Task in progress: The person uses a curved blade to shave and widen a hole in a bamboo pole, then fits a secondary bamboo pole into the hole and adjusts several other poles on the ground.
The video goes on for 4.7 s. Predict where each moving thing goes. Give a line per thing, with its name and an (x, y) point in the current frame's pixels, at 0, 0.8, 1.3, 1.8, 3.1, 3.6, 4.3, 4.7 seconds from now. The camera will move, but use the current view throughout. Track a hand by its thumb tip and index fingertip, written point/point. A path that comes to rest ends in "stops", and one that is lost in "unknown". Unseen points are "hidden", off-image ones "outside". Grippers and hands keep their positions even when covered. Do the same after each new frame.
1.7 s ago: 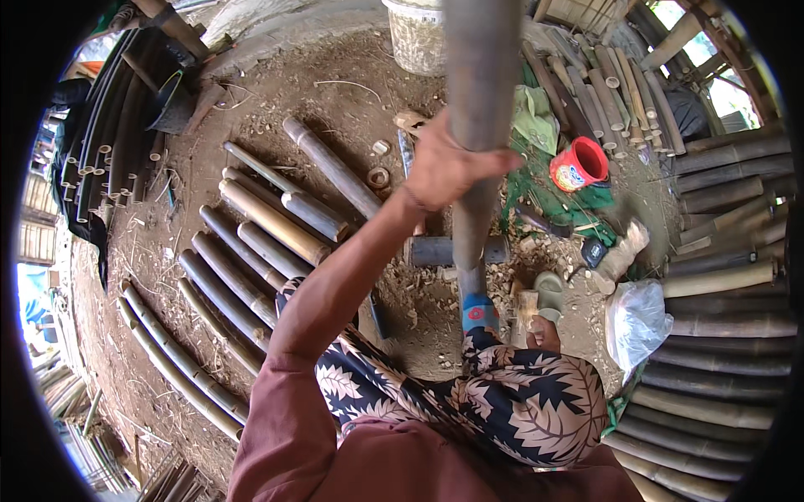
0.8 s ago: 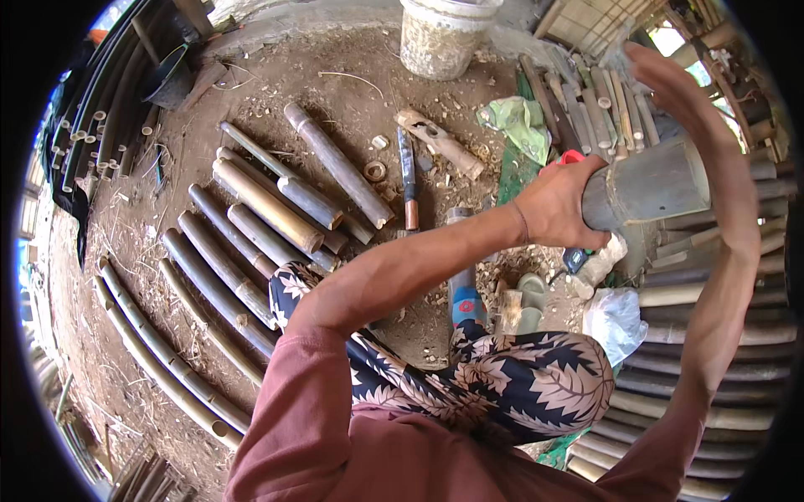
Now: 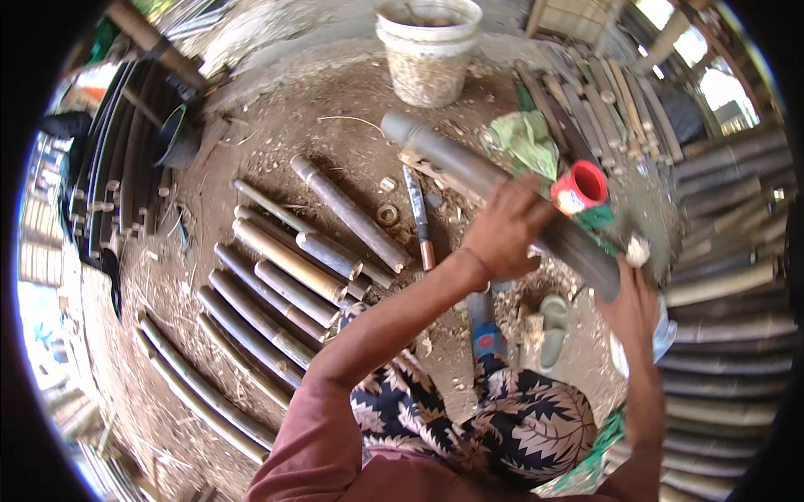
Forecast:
gray-green medium bamboo tube: (509, 195) (452, 180) (468, 200) (515, 216) (554, 230) (568, 226) (572, 242) (568, 249)
long blue-gray bamboo pole with holes: (481, 311) (503, 373) (554, 413) (524, 416) (534, 419) (532, 393) (543, 394) (545, 389)
left hand: (531, 219)/(539, 167) (470, 209)/(469, 172) (470, 244)/(477, 200) (500, 239)/(505, 209) (559, 178)/(551, 160) (568, 192)/(559, 181) (581, 199)/(568, 187) (570, 173)/(555, 157)
right hand: (600, 300)/(619, 256) (489, 403)/(517, 387) (523, 456)/(569, 436) (495, 484)/(546, 458) (507, 449)/(556, 417) (508, 437)/(553, 405) (523, 427)/(562, 397) (530, 420)/(562, 388)

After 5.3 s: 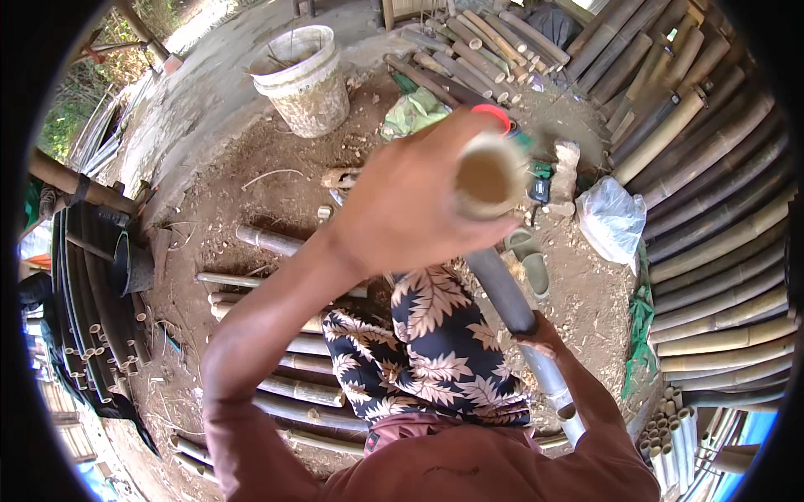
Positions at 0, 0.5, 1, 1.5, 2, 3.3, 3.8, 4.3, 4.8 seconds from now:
gray-green medium bamboo tube: (484, 188) (511, 180) (507, 159) (542, 221) (562, 230) (380, 197) (295, 245) (308, 268) (308, 268)
long blue-gray bamboo pole with holes: (523, 324) (516, 314) (514, 316) (503, 304) (512, 298) (451, 244) (527, 358) (540, 388) (506, 335)
left hand: (505, 230)/(494, 143) (571, 202)/(549, 126) (576, 201)/(563, 139) (462, 201)/(459, 204) (464, 209)/(465, 207) (530, 77)/(441, 19) (339, 254)/(347, 221) (386, 250)/(388, 241) (469, 263)/(445, 272)
right hand: (514, 340)/(528, 313) (500, 320)/(522, 280) (506, 327)/(525, 291) (502, 325)/(523, 287) (507, 333)/(527, 299) (498, 318)/(514, 283) (531, 396)/(553, 360) (541, 405)/(554, 388) (552, 393)/(563, 380)

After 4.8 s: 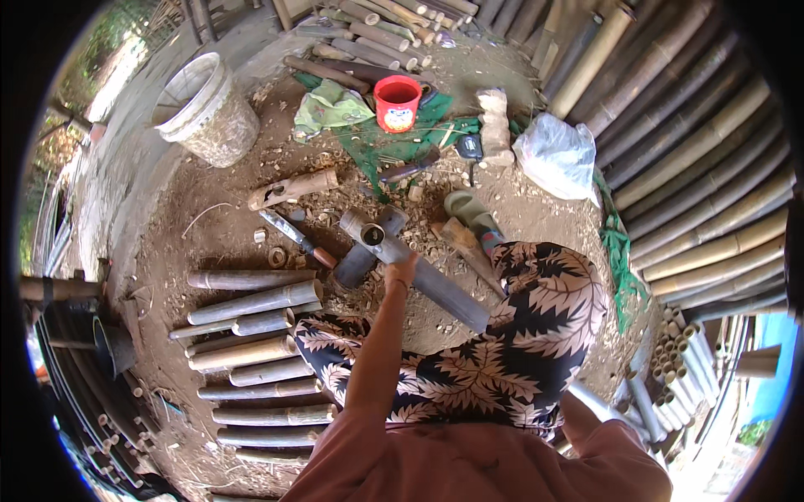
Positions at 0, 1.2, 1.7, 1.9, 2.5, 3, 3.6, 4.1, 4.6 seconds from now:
long blue-gray bamboo pole with holes: (471, 314) (466, 322) (521, 358) (528, 353) (507, 377) (469, 423) (533, 448) (529, 452) outside
left hand: (413, 251)/(393, 265) (419, 256)/(397, 275) (420, 247)/(389, 277) (510, 339)/(480, 359) (554, 381)/(533, 400) (472, 438)/(445, 463) (675, 345)/(672, 349) (611, 310)/(596, 306) (574, 436)/(561, 429)
right hand: (536, 359)/(545, 343) (411, 170)/(396, 159) (384, 192)/(353, 191) (424, 245)/(403, 276) (382, 264)/(366, 280) (488, 422)/(473, 427) (491, 454)/(479, 449) (483, 463)/(470, 463) (457, 356)/(441, 370)

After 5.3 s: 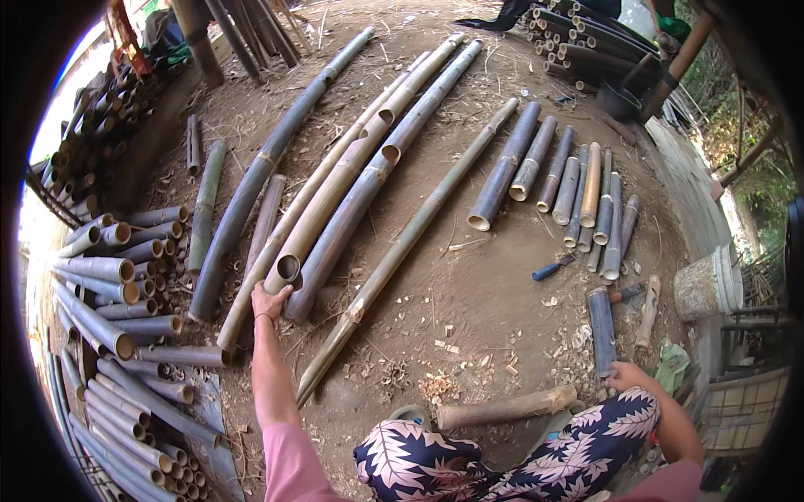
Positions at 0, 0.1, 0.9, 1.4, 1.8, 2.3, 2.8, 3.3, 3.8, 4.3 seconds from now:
long tan bamboo pole with holes: (352, 163) (352, 163) (511, 211) (594, 227) (609, 225) (574, 193) (396, 290) (364, 257) (259, 190) (269, 175)
left hand: (292, 289)/(264, 281) (292, 293)/(269, 285) (477, 377)/(463, 351) (517, 236)/(536, 180) (613, 236)/(634, 205) (636, 250)/(597, 159) outside outside (224, 325)/(213, 328) (331, 335)/(311, 317)
right hand: (607, 384)/(609, 368) (607, 385)/(609, 369) (514, 244)/(534, 223) (677, 398)/(696, 363) unknown

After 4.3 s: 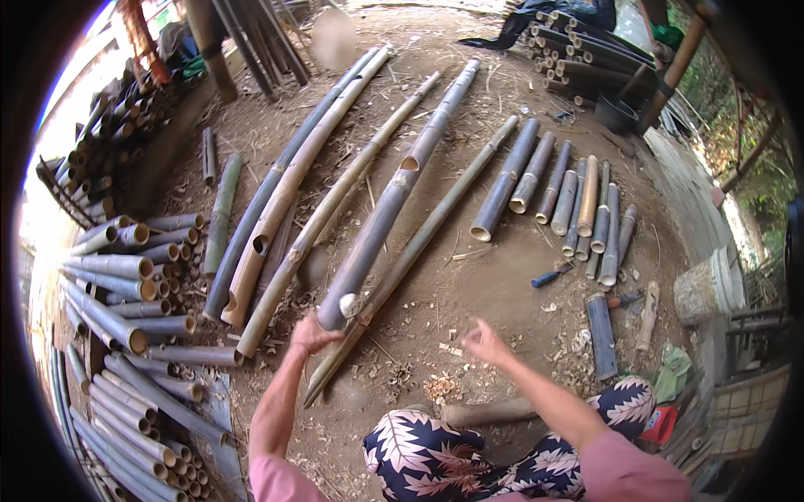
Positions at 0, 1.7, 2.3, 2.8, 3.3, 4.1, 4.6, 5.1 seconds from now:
long gray-green bamboo pole with holes: (397, 192) (571, 202) (475, 345) (368, 300) (337, 236) (463, 208) stops
thin green pointed bamboo pole: (415, 251) (415, 251) (415, 251) (415, 251) (415, 251) (428, 239) (435, 207) (426, 219)
wooden club mallet: (492, 412) (492, 412) (492, 412) (492, 412) (492, 412) (515, 406) (632, 357) (623, 371)
translucent white plastic bag: hidden hidden hidden hidden hidden hidden (582, 497) outside
left hand: (342, 336)/(322, 319) (692, 289)/(710, 245) (145, 455)/(135, 460) outside (283, 465)/(288, 459) (349, 340)/(335, 322) (360, 312)/(359, 296) (435, 326)/(434, 320)
right hand: (465, 337)/(473, 319) (733, 297)/(708, 273) (633, 169)/(583, 159) (382, 234)/(369, 245) (389, 288)/(392, 265) (531, 411)/(528, 393) (613, 391)/(633, 381) outside

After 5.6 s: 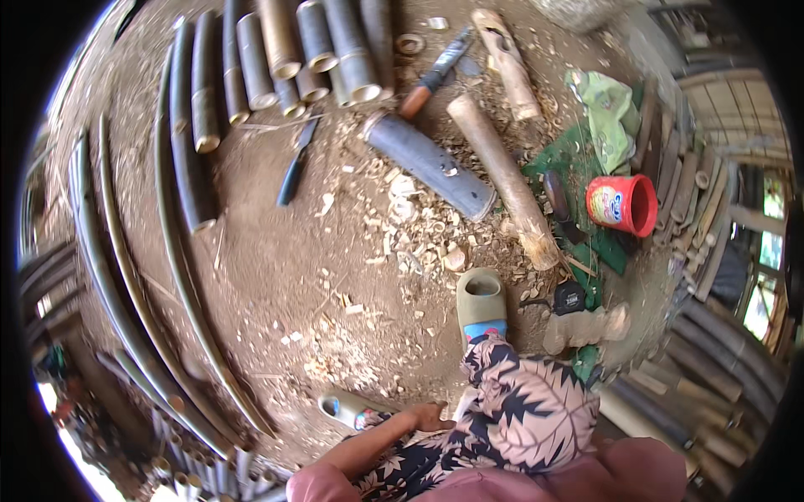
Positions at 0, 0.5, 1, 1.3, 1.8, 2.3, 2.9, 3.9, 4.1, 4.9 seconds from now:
short blue-gray bamboo block: (428, 166) (420, 152) (386, 339) (409, 220) (572, 83) (579, 104) stops
translucent white plastic bag: (462, 404) (477, 390) (471, 394) (470, 401) stops
blue-handled chisel: (297, 163) (297, 163) (297, 163) (297, 163) (297, 163) (294, 165) (309, 211) (535, 122) stops
short tan notched bamboo piece: (506, 64) (506, 64) (506, 64) (506, 64) (506, 64) (496, 50) (372, 216) (381, 222) stops
dark purple-gray bamboo tube: (186, 129) (186, 129) (186, 129) (186, 129) (186, 129) (186, 129) (186, 129) (188, 134) (198, 165) (329, 326)
left hand: (456, 425)/(444, 406) (472, 409)/(462, 401) (467, 404)/(461, 392) (469, 403)/(455, 392) (372, 294)/(355, 278) (297, 197)/(277, 189) (338, 259)/(333, 254) (224, 216)/(205, 228) (244, 254)/(266, 246) (231, 380)/(240, 351)
right hand: (533, 403)/(533, 392) (454, 189)/(464, 142) (431, 339)/(397, 333) (443, 257)/(433, 219) (563, 127)/(598, 104) (494, 91)/(522, 73) (413, 256)/(421, 209) (476, 143)/(484, 109) (327, 211)/(331, 195) (414, 95)/(418, 75)

